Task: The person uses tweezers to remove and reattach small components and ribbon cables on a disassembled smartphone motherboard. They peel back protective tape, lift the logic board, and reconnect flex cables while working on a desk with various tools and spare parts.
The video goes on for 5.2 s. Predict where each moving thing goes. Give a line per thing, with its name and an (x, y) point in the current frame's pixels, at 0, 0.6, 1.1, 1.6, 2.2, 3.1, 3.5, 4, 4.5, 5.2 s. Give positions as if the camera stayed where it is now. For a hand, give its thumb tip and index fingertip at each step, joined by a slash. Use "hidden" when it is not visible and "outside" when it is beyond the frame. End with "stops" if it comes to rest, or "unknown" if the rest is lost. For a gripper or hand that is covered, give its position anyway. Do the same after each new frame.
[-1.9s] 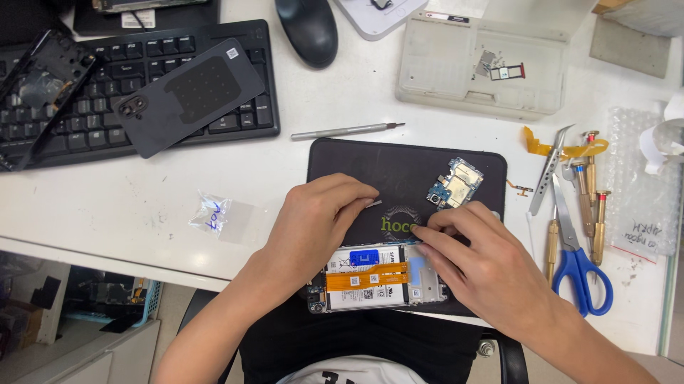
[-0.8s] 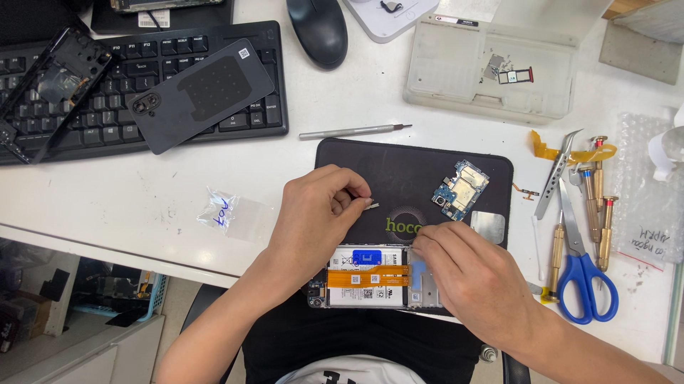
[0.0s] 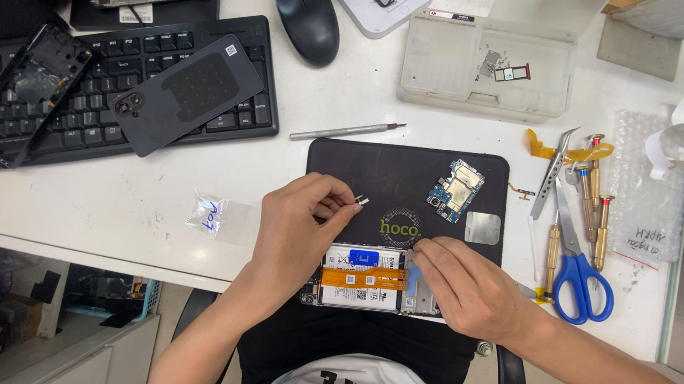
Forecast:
curved tweezers with perforated handle: (526, 290) (486, 270) (482, 266) hidden hidden (482, 267) (482, 267) (482, 267) (482, 267) hidden
small button flex cable: (360, 201) (364, 202) (357, 205) (379, 236) (390, 245) (418, 307) (428, 295) (421, 260) (413, 257) (406, 261)
left hand: (356, 208)/(352, 202) (362, 209)/(358, 197) (368, 215)/(370, 198) (358, 221)/(381, 211) (368, 243)/(385, 227) (410, 308)/(407, 312) (420, 301)/(417, 296) (418, 263)/(408, 265) (403, 262)/(399, 250) (413, 324)/(406, 279)
right hand: (436, 273)/(424, 248) (504, 287)/(498, 276) (521, 290)/(517, 265) (416, 252)/(414, 220) (411, 245)/(404, 247) (442, 315)/(434, 295) (455, 308)/(448, 286) (432, 265)/(430, 260) (426, 265)/(423, 255) (421, 263)/(419, 254)

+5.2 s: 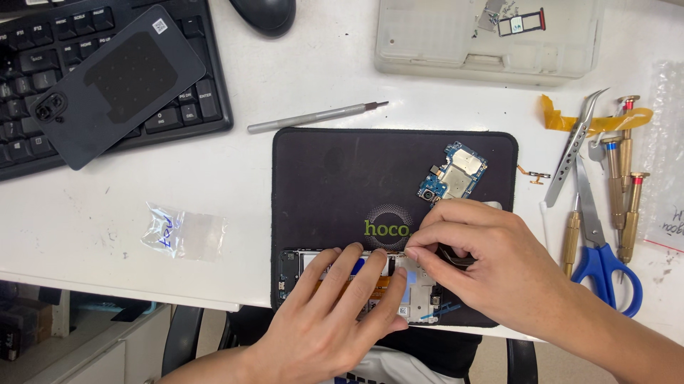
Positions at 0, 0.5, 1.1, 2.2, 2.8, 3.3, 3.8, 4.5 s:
left hand: (407, 326)/(397, 275) (405, 307)/(403, 267) (397, 293)/(402, 268) (396, 283)/(405, 263) (394, 282)/(406, 261) (395, 285)/(405, 263) (374, 298)/(375, 273) (398, 335)/(373, 261)
right hand: (415, 256)/(412, 244) (415, 256)/(413, 245) (414, 261)/(417, 248) (416, 259)/(418, 247) (449, 302)/(434, 271) (433, 291)/(423, 263) (432, 291)/(423, 261) (438, 294)/(420, 261)

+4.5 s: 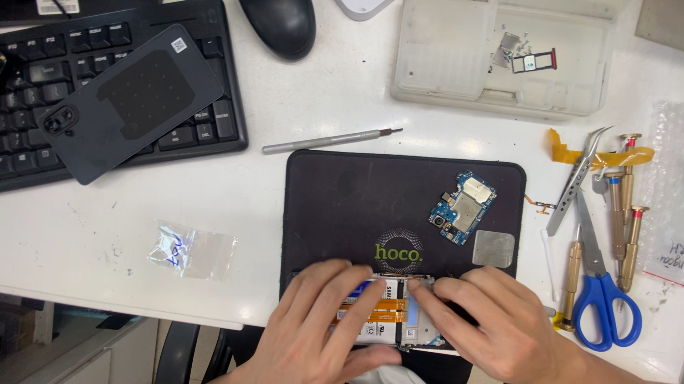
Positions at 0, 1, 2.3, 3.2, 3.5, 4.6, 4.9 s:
opened smartphone chassis with battery: (370, 311) (365, 319) (357, 327) (351, 327) (351, 320) (352, 312) (350, 310)
small button flex cable: (404, 277) (402, 291) (396, 322) (420, 330) (417, 328) stops
left hand: (398, 361)/(374, 285) (358, 338)/(351, 297) (374, 343)/(348, 318) (394, 345)/(398, 336) (394, 346)/(398, 334) (394, 344)/(401, 332) (399, 341)/(402, 329)
right hand: (438, 319)/(421, 286) (458, 309)/(462, 267) (412, 327)/(430, 309) (435, 321)/(448, 318) (440, 328)/(432, 336) (436, 326)/(427, 322) (436, 332)/(422, 319)

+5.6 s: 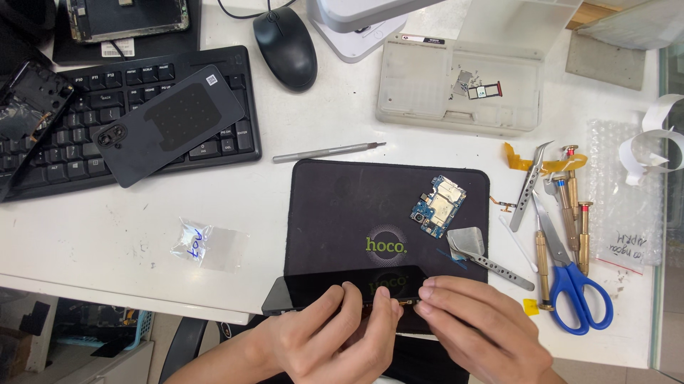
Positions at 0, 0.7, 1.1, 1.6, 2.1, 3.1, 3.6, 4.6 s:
small button flex cable: (406, 302) (405, 304) (399, 302) (388, 305) (382, 305) stops
left hand: (388, 300)/(377, 302) (388, 303)/(378, 300) (381, 301)/(385, 299) (363, 313)/(359, 312) (355, 315)/(362, 310) (352, 328)/(363, 314) (352, 327)/(361, 314) (359, 328)/(363, 314)
right hand: (415, 311)/(422, 299) (415, 322)/(414, 312) (421, 315)/(407, 302) (415, 315)/(406, 308) (391, 318)/(387, 313) (391, 317)/(388, 312) (388, 325)/(387, 317) (390, 322)/(385, 311)

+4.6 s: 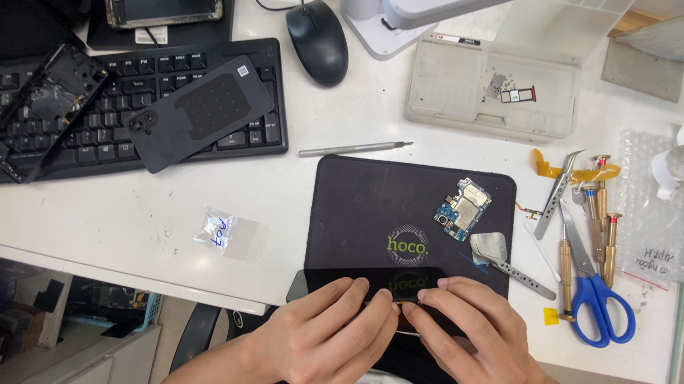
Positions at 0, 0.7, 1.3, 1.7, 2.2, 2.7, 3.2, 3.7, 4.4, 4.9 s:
small button flex cable: (404, 302) (407, 306) (407, 305) (409, 302) (411, 303) (408, 304) (403, 303) (402, 305) (397, 301) (416, 277)
left hand: (385, 321)/(391, 307) (390, 323)/(393, 312) (390, 321)/(391, 311) (394, 316)/(390, 308) (387, 322)/(391, 310) (388, 320)/(391, 308) (377, 320)/(390, 306) (383, 328)/(385, 311) (393, 306)/(370, 313) (384, 295)/(389, 269)
right hand: (411, 317)/(409, 306) (421, 327)/(418, 314) (429, 318)/(423, 303) (435, 315)/(430, 298) (441, 315)/(436, 301) (416, 316)/(417, 312) (413, 313)/(415, 305) (416, 318)/(412, 306) (410, 318)/(402, 305) (443, 282)/(445, 265)

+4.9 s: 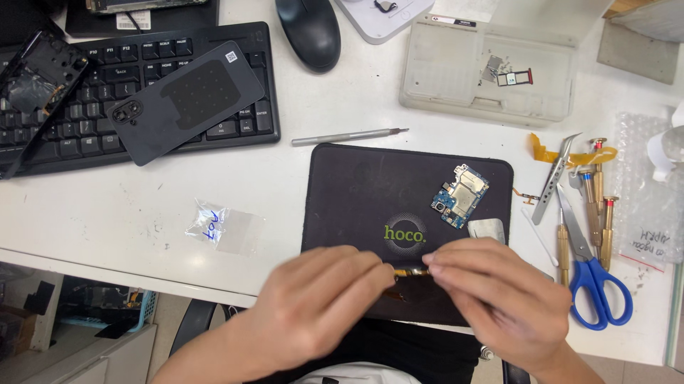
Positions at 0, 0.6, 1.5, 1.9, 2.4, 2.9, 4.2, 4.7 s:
opened smartphone chassis with battery: (374, 276) (382, 291) (374, 284) (352, 302) (360, 282) (374, 296) (395, 286) (395, 286)
curved tweezers with perforated handle: (509, 265) (509, 265) (509, 265) (510, 267) (512, 270) (526, 241) hidden (559, 265)
small button flex cable: (409, 272) (409, 255) (403, 253) hidden hidden hidden hidden hidden
blue phone logic board: (460, 195) (460, 195) (460, 195) (460, 195) (460, 195) (460, 195) (462, 203) (459, 213)
left hand: (378, 291)/(382, 265) (386, 260)/(384, 253) (385, 258)/(385, 252) (350, 274)/(358, 256) (342, 259)/(343, 248) (363, 320)/(331, 256) (386, 312)/(383, 257) (388, 275)/(385, 238)
right hand: (436, 276)/(438, 260) (450, 265)/(441, 241) (430, 292)/(415, 257) (467, 288)/(464, 264) (492, 268)/(499, 248) (519, 248)/(531, 234) (466, 215)/(480, 160) (476, 212)/(467, 179)

